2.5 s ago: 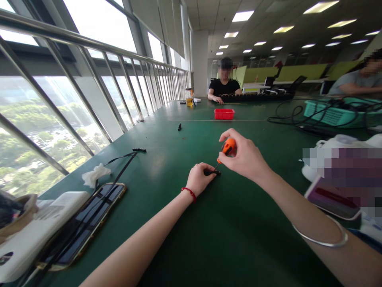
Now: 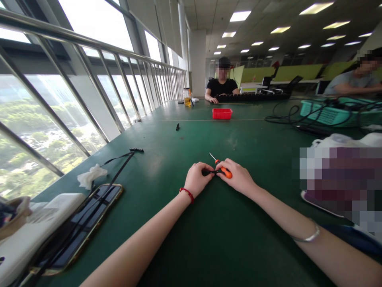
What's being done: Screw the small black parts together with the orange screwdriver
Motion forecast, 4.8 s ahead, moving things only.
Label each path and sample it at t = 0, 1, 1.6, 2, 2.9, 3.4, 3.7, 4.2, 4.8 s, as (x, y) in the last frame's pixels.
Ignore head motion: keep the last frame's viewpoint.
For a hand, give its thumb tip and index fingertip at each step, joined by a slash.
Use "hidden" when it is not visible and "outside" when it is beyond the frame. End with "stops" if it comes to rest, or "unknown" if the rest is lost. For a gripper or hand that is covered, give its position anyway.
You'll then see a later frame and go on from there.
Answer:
orange and black screwdriver: (221, 167) (222, 165) (231, 160) (231, 161) stops
small black part assembly: (211, 172) (214, 171) (214, 175) (212, 176) (143, 167) stops
left hand: (212, 175)/(213, 173) (215, 172)/(215, 171) (216, 179)/(217, 179) (213, 178)/(215, 178) (142, 164)/(140, 165) (145, 166)/(142, 166) (146, 167)/(143, 167) stops
right hand: (220, 174)/(217, 172) (219, 172)/(216, 171) (228, 164)/(225, 163) (228, 166)/(225, 165) (227, 168)/(223, 167) stops

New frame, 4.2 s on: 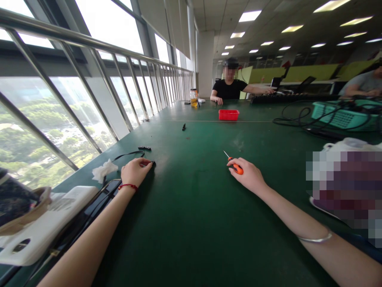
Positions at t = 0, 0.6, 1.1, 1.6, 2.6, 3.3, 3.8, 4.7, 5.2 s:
orange and black screwdriver: (233, 163) (234, 164) (239, 166) (254, 159) (246, 161) (245, 162) (245, 161) (235, 152) (238, 156)
small black part assembly: (151, 163) (153, 164) (213, 172) (216, 175) stops
left hand: (153, 164)/(150, 164) (154, 164)/(152, 165) (212, 174)/(214, 174) (217, 177)/(221, 176) (219, 176)/(221, 174) stops
right hand: (232, 169)/(228, 168) (232, 170)/(228, 165) (235, 169)/(236, 165) (247, 155)/(254, 158) (241, 158)/(248, 161) (239, 158)/(246, 161) (240, 158)/(247, 160) (232, 146)/(236, 144) (235, 143)/(239, 151)

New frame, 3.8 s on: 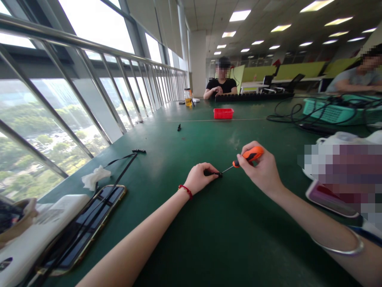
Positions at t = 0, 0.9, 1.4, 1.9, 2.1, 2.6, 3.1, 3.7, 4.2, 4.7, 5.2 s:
orange and black screwdriver: (242, 160) (232, 152) (234, 155) (232, 154) (232, 156) (233, 154) (233, 155) (231, 153) (230, 153) (230, 153) (226, 156)
right hand: (237, 157)/(244, 159) (228, 146)/(232, 143) (231, 142)/(235, 150) (228, 149)/(231, 146) (225, 147)/(231, 153) (231, 146)/(233, 146) (228, 147)/(233, 149) (226, 147)/(231, 149) (224, 150)/(227, 142) (223, 147)/(228, 150) (219, 147)/(225, 156)

